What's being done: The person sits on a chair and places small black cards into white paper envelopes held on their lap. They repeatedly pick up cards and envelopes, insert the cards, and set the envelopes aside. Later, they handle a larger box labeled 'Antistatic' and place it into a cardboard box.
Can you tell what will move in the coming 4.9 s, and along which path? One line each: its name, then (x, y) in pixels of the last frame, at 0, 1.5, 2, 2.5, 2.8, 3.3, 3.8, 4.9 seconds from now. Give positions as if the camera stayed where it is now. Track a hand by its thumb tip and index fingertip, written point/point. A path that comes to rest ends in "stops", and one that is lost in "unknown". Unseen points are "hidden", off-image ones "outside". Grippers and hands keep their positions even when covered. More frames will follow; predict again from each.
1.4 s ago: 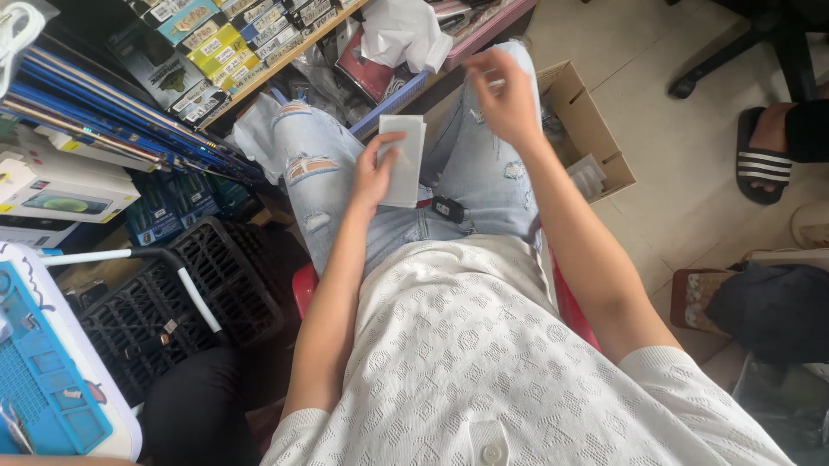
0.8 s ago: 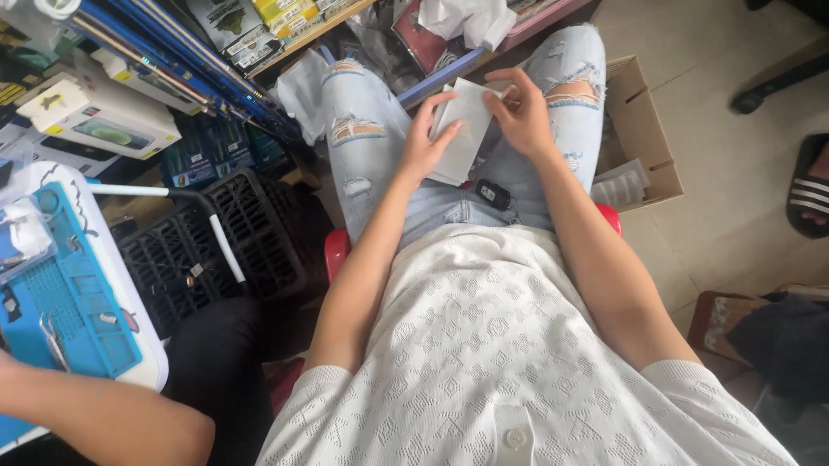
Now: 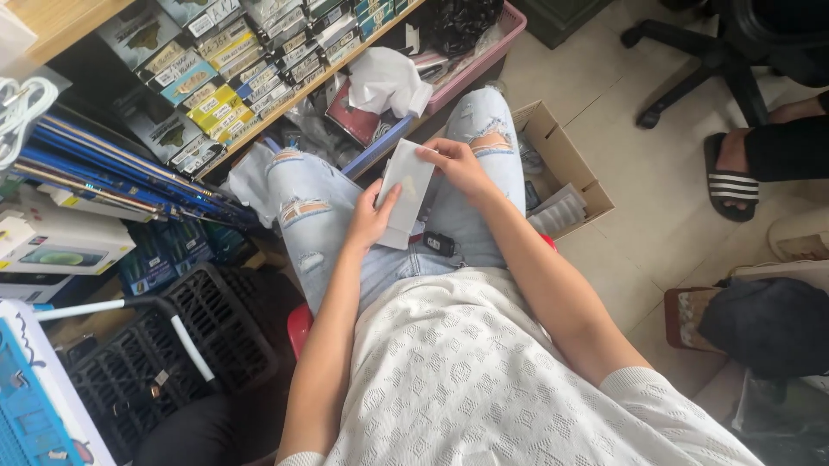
white paper sleeve: (404, 193) (396, 191) (395, 200) (391, 200) (391, 200) (393, 202) (391, 200) (387, 198)
black screen protector with gold logo: hidden (462, 108) (414, 147) (410, 149) (404, 148) (413, 155) (408, 151) (399, 148)
left hand: (405, 183)/(404, 196) (392, 180)/(396, 190) (389, 180)/(395, 195) (383, 181)/(392, 191) (381, 180)/(387, 194) (387, 185)/(391, 199) (384, 183)/(393, 188) (377, 181)/(387, 184)
right hand: (417, 148)/(419, 158) (469, 100)/(465, 118) (412, 146)/(420, 151) (415, 147)/(441, 98) (398, 181)/(380, 159) (423, 140)/(426, 105) (406, 164)/(393, 139) (414, 152)/(418, 112)

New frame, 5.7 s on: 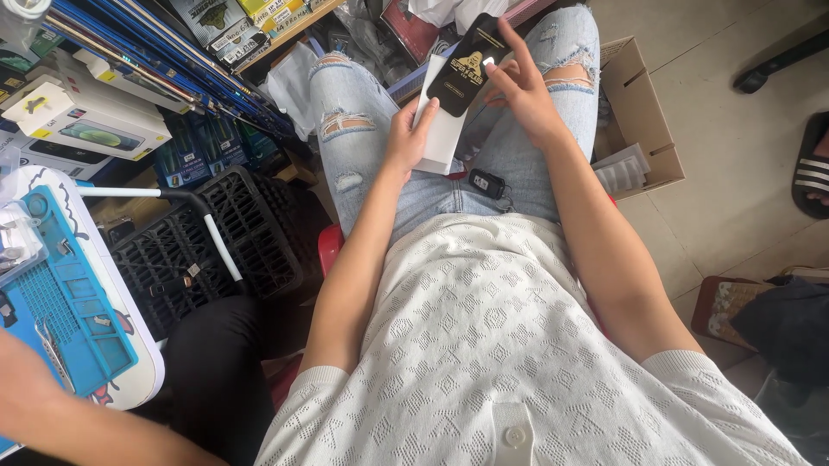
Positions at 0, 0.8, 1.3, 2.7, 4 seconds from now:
white paper sleeve: (442, 123) (446, 130) (446, 128) (452, 108) outside
black screen protector with gold logo: (469, 65) (478, 75) (479, 72) (479, 45) outside
left hand: (436, 100)/(443, 111) (443, 105)/(447, 120) (442, 106)/(449, 115) (446, 89)/(452, 105) outside
right hand: (488, 66)/(501, 20) (486, 65)/(508, 14) (479, 75)/(480, 35) (488, 40)/outside outside

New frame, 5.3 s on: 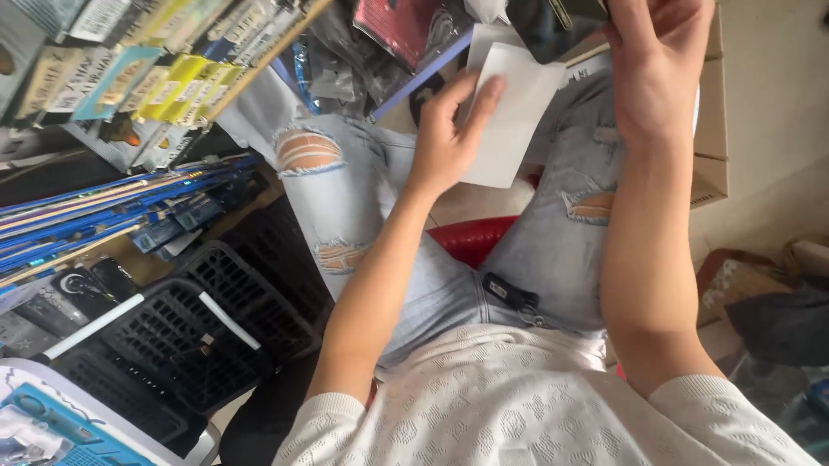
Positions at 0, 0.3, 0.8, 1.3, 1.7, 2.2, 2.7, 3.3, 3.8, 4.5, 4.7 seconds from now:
white paper sleeve: (509, 115) (512, 117) (508, 121) (499, 127) (491, 117) (523, 71) (611, 133) (658, 166) hidden hidden hidden
black screen protector with gold logo: (557, 16) (549, 19) (549, 26) (546, 27) (511, 30) hidden hidden hidden hidden hidden hidden
white paper sleeve: (483, 41) (486, 42) (480, 47) (467, 62) (455, 44) (481, 130) (485, 99) (514, 108) (515, 110) (477, 95) (477, 96)
left hand: (497, 88)/(512, 93) (500, 89)/(508, 107) (494, 91)/(511, 100) (482, 107)/(504, 93) (471, 95)/(486, 65) (480, 105)/(497, 94) (476, 81)/(497, 71) (508, 88)/(525, 80) (517, 95)/(505, 41) (483, 76)/(464, 52) (484, 77)/(463, 53)
right hand: outside outside outside outside (535, 20)/(541, 16) (571, 3)/(576, 15) unknown

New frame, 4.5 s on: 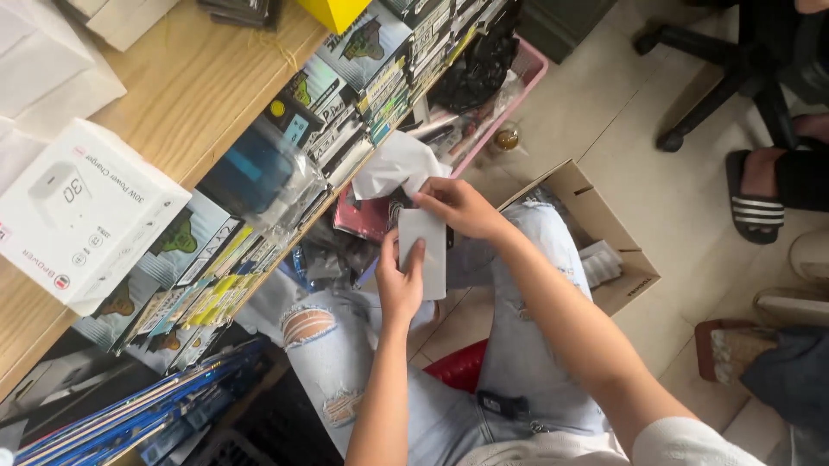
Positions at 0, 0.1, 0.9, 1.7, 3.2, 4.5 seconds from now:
white paper sleeve: (424, 254) (423, 254) (421, 250) (413, 250) (406, 268) (400, 268)
black screen protector with gold logo: hidden hidden hidden (454, 155) (406, 218) (400, 224)
left hand: (423, 242)/(408, 230) (424, 242)/(407, 231) (425, 241)/(414, 233) (407, 241)/(400, 232) (389, 252)/(390, 269) (381, 251)/(392, 259)
right hand: (415, 199)/(417, 208) (418, 203)/(421, 212) (420, 208)/(422, 210) (474, 140)/(472, 162) (418, 194)/(414, 189) (427, 202)/(421, 203)

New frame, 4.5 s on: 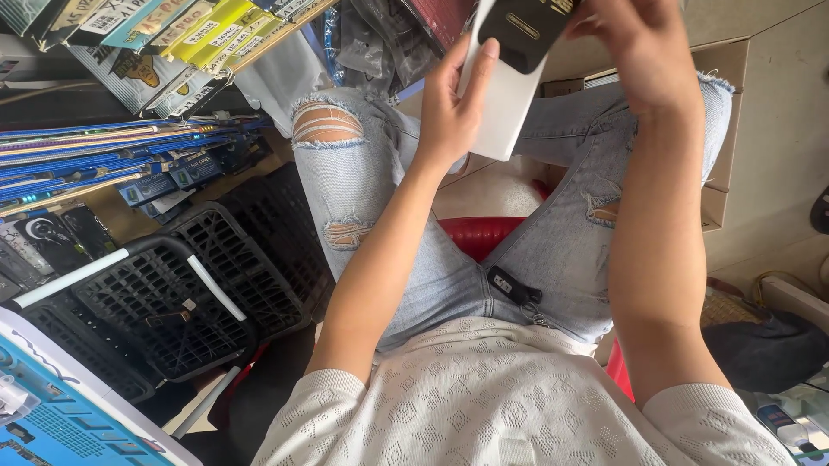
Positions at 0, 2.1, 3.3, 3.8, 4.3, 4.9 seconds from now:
white paper sleeve: (504, 91) (519, 102) (517, 88) (504, 96) (528, 105) (569, 132)
black screen protector with gold logo: (532, 18) (556, 29) (551, 22) hidden hidden hidden
stack of white paper sleeves: (719, 187) (719, 187) (719, 187) (719, 187) (719, 187) (634, 186)
left hand: (493, 50)/(495, 72) (512, 57)/(522, 58) (500, 53)/(487, 87) (497, 52)/(509, 66) (531, 60)/(526, 82) (577, 94)/(558, 116)
right hand: outside (589, 2)/(606, 8) outside/(594, 12) (537, 50)/(517, 38) unknown

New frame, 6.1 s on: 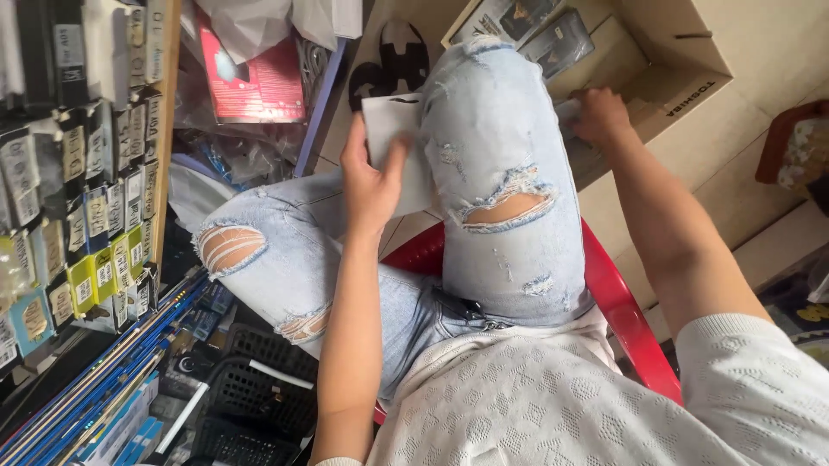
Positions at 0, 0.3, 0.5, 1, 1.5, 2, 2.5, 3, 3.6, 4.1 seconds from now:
white paper sleeve: (398, 153) (399, 168) (394, 174) (304, 219) (453, 230) hidden hidden hidden hidden hidden
stack of white paper sleeves: (570, 114) (585, 83) (611, 62) (244, 361) (339, 349) (237, 430) (219, 334) (284, 351) (253, 238) (318, 191)
left hand: (403, 131)/(393, 111) (399, 146)/(390, 108) (388, 157)/(383, 121) (263, 201)/(285, 148) (473, 291)/(457, 229) (423, 268)/(369, 172) (288, 260)/(222, 156) (407, 277)/(294, 258) (242, 190)/(247, 149) (295, 146)/(295, 114)
right hand: (571, 123)/(571, 96) (588, 92)/(595, 66) (636, 68)/(661, 34) (475, 168)/(487, 101) (479, 215)/(467, 193) (454, 218)/(420, 189) (372, 210)/(376, 191) (383, 195)/(362, 182) (453, 186)/(441, 143) (564, 69)/(568, 65)

